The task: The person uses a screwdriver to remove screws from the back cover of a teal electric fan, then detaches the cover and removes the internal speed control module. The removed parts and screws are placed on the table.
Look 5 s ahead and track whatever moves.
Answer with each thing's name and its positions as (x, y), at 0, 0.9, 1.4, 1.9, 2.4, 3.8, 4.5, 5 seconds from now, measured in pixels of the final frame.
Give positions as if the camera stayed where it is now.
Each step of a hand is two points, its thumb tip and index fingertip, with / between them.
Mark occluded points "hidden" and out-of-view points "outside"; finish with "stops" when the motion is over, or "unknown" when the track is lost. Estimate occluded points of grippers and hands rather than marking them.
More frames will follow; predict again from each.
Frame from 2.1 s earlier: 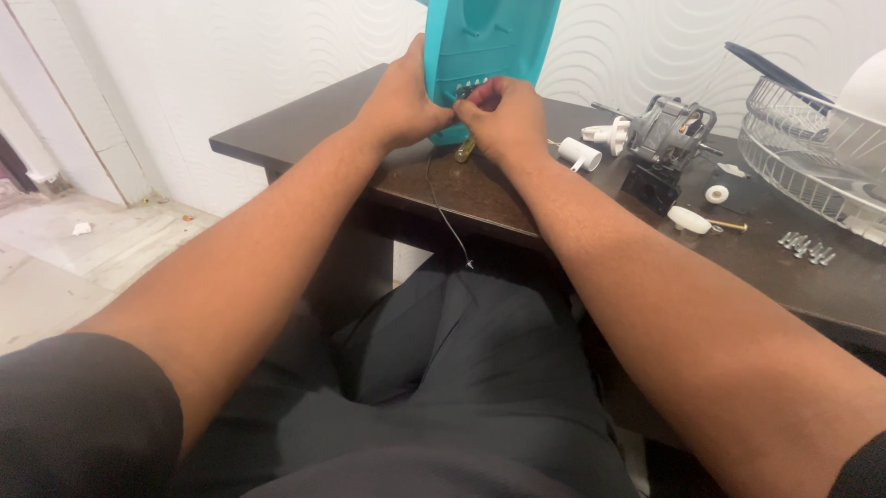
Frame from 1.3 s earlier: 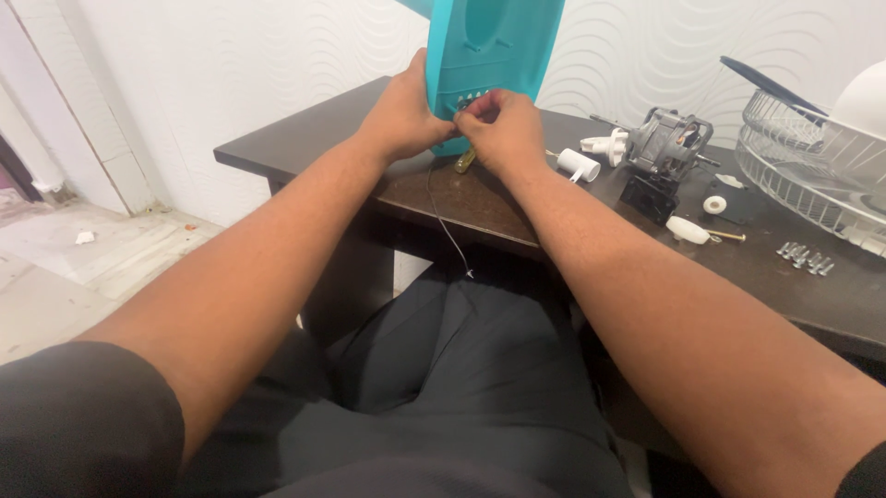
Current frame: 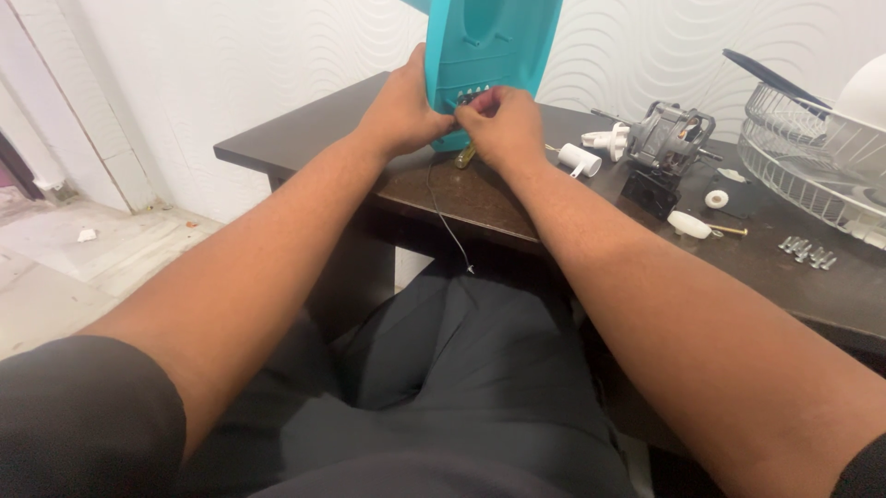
teal plastic fan base: (490, 55) (489, 52) (488, 54) (487, 48) (486, 46) (476, 52) (465, 46) (458, 48)
small silver screw: (460, 107) (459, 110) hidden hidden hidden hidden (838, 275) (835, 277)
left hand: (469, 113)/(442, 60) (467, 114)/(441, 54) (456, 121)/(438, 57) (455, 118)/(432, 59) (454, 118)/(432, 58) (454, 117)/(436, 53) (447, 118)/(431, 70) (442, 119)/(425, 68)
right hand: (461, 109)/(475, 117) (461, 113)/(473, 119) (521, 90)/(527, 97) (482, 127)/(486, 125) (482, 132)/(486, 132) (530, 96)/(539, 87) (848, 288)/(857, 282) (843, 285)/(859, 274)

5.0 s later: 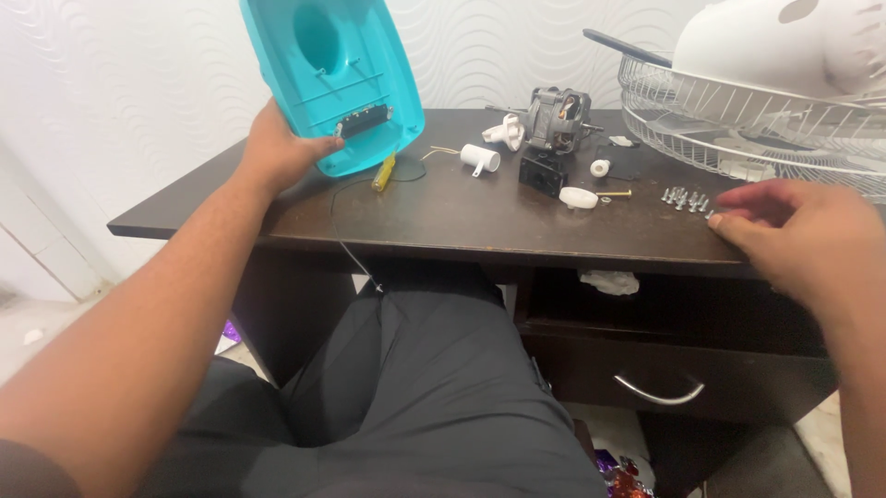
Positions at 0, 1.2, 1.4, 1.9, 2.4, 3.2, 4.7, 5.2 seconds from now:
yellow-handled screwdriver: (386, 170) (386, 170) (386, 170) (390, 178) (412, 121) stops
small silver screw: (390, 112) (390, 112) (390, 112) (390, 112) (390, 112) (374, 117) stops
left hand: (336, 144)/(309, 100) (336, 142)/(308, 97) (334, 145)/(308, 101) (334, 142)/(304, 94) (323, 142)/(293, 88) (326, 144)/(296, 87) (312, 157)/(305, 102) (310, 157)/(304, 105)
right hand: (716, 220)/(729, 207) (721, 218)/(725, 213) (623, 197)/(616, 192) (363, 170)/(401, 158) (423, 129)/(426, 140) (418, 122)/(425, 133) (410, 108)/(419, 121) (406, 112)/(415, 122)

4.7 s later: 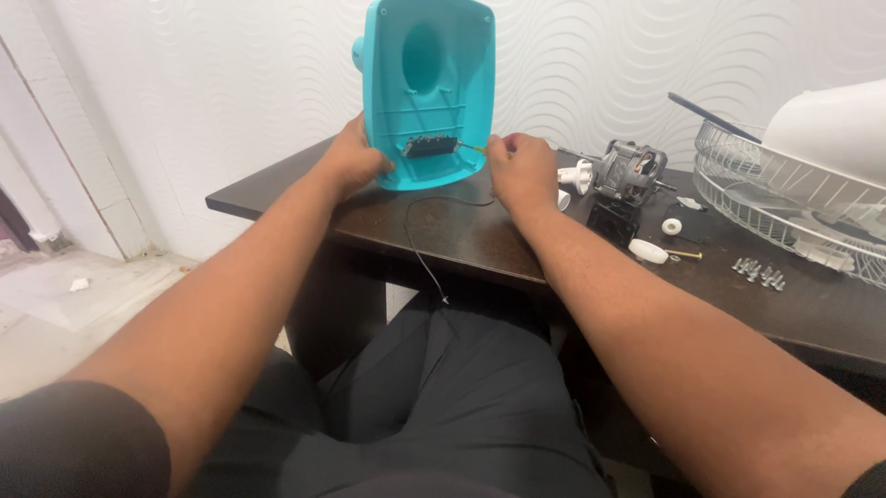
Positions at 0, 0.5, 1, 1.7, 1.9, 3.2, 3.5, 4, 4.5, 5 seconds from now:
right hand: (491, 135)/(495, 149) (487, 138)/(491, 148) (491, 140)/(490, 148) (479, 147)/(480, 142) (484, 134)/(486, 146) (479, 139)/(485, 138) (484, 142)/(488, 143) (480, 149)/(479, 142) (477, 152)/(475, 142) (487, 139)/(486, 145)

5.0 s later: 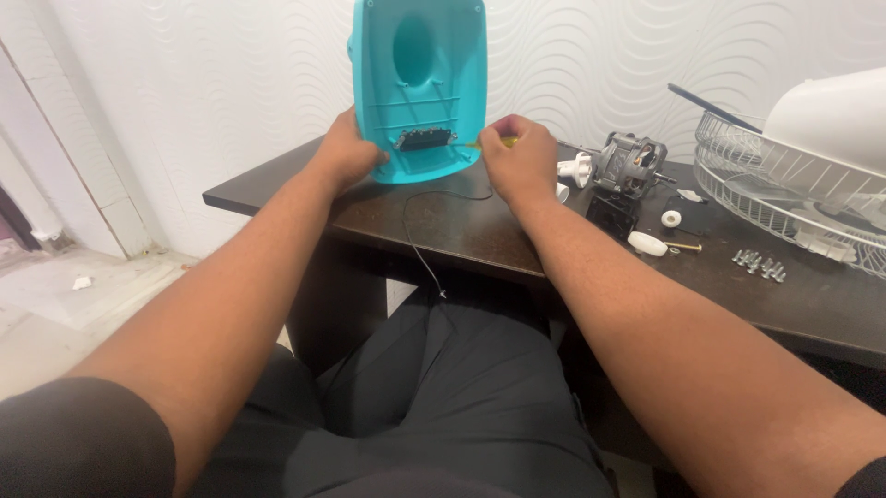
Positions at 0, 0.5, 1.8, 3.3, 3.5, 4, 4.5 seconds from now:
teal plastic fan base: (419, 84) (425, 87) (445, 90) stops
yellow-handled screwdriver: (480, 144) (440, 181) (451, 198) stops
small silver screw: (454, 136) (454, 136) (476, 146) stops
left hand: (383, 157)/(383, 112) (386, 157)/(383, 113) (402, 164)/(400, 126) stops
right hand: (486, 134)/(485, 140) (448, 186)/(450, 174) (478, 148)/(488, 154) stops

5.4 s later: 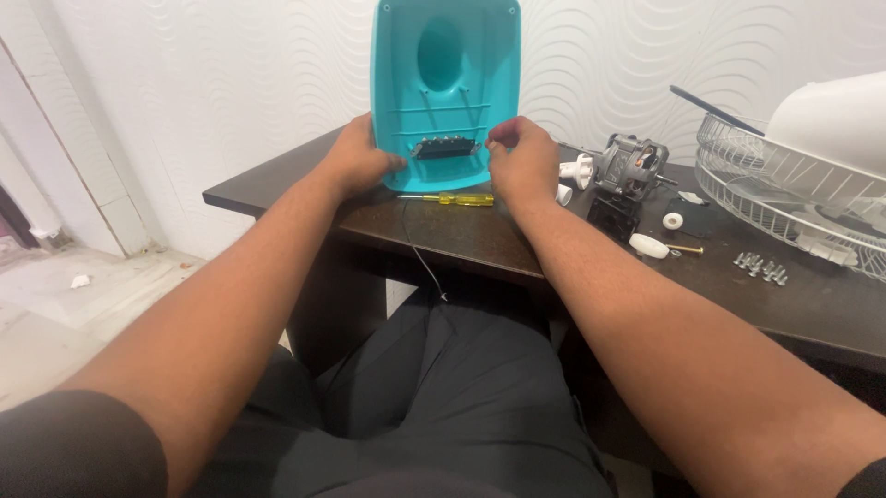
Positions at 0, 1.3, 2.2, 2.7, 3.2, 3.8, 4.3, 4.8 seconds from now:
small silver screw: (489, 144) (755, 281) (755, 297) (742, 289) hidden hidden hidden hidden
right hand: (493, 143)/(494, 137) (758, 294)/(779, 288) (756, 317)/(758, 305) (757, 302)/(754, 297) (719, 268)/(718, 293) (577, 59)/(555, 62) (490, 76)/(493, 64) (440, 169)/(443, 128)

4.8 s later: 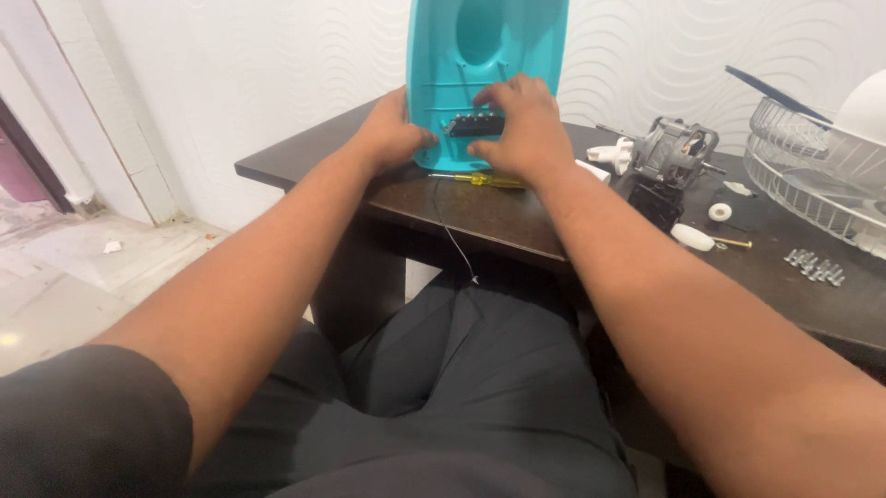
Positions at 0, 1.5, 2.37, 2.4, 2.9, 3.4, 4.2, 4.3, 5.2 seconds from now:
teal plastic fan base: (485, 72) (480, 65) (466, 66) (466, 66) (475, 71) (473, 68) stops
black speed switch module with white buttons: (478, 125) (486, 128) (490, 111) (490, 111) (488, 113) (492, 113) (481, 104) (481, 103) (473, 114)
left hand: (433, 139)/(434, 101) (433, 138)/(430, 102) (429, 140)/(424, 109) (429, 140)/(425, 110) (432, 144)/(429, 116) (430, 97)/(385, 62) (465, 108)/(464, 69) (460, 108)/(461, 72) (454, 126)/(458, 95)
right hand: (475, 148)/(481, 105) (496, 139)/(493, 117) (488, 129)/(507, 108) (489, 129)/(507, 109) (487, 136)/(507, 91) (492, 130)/(508, 94) (472, 123)/(499, 90) (473, 121)/(502, 87) (473, 135)/(498, 96)

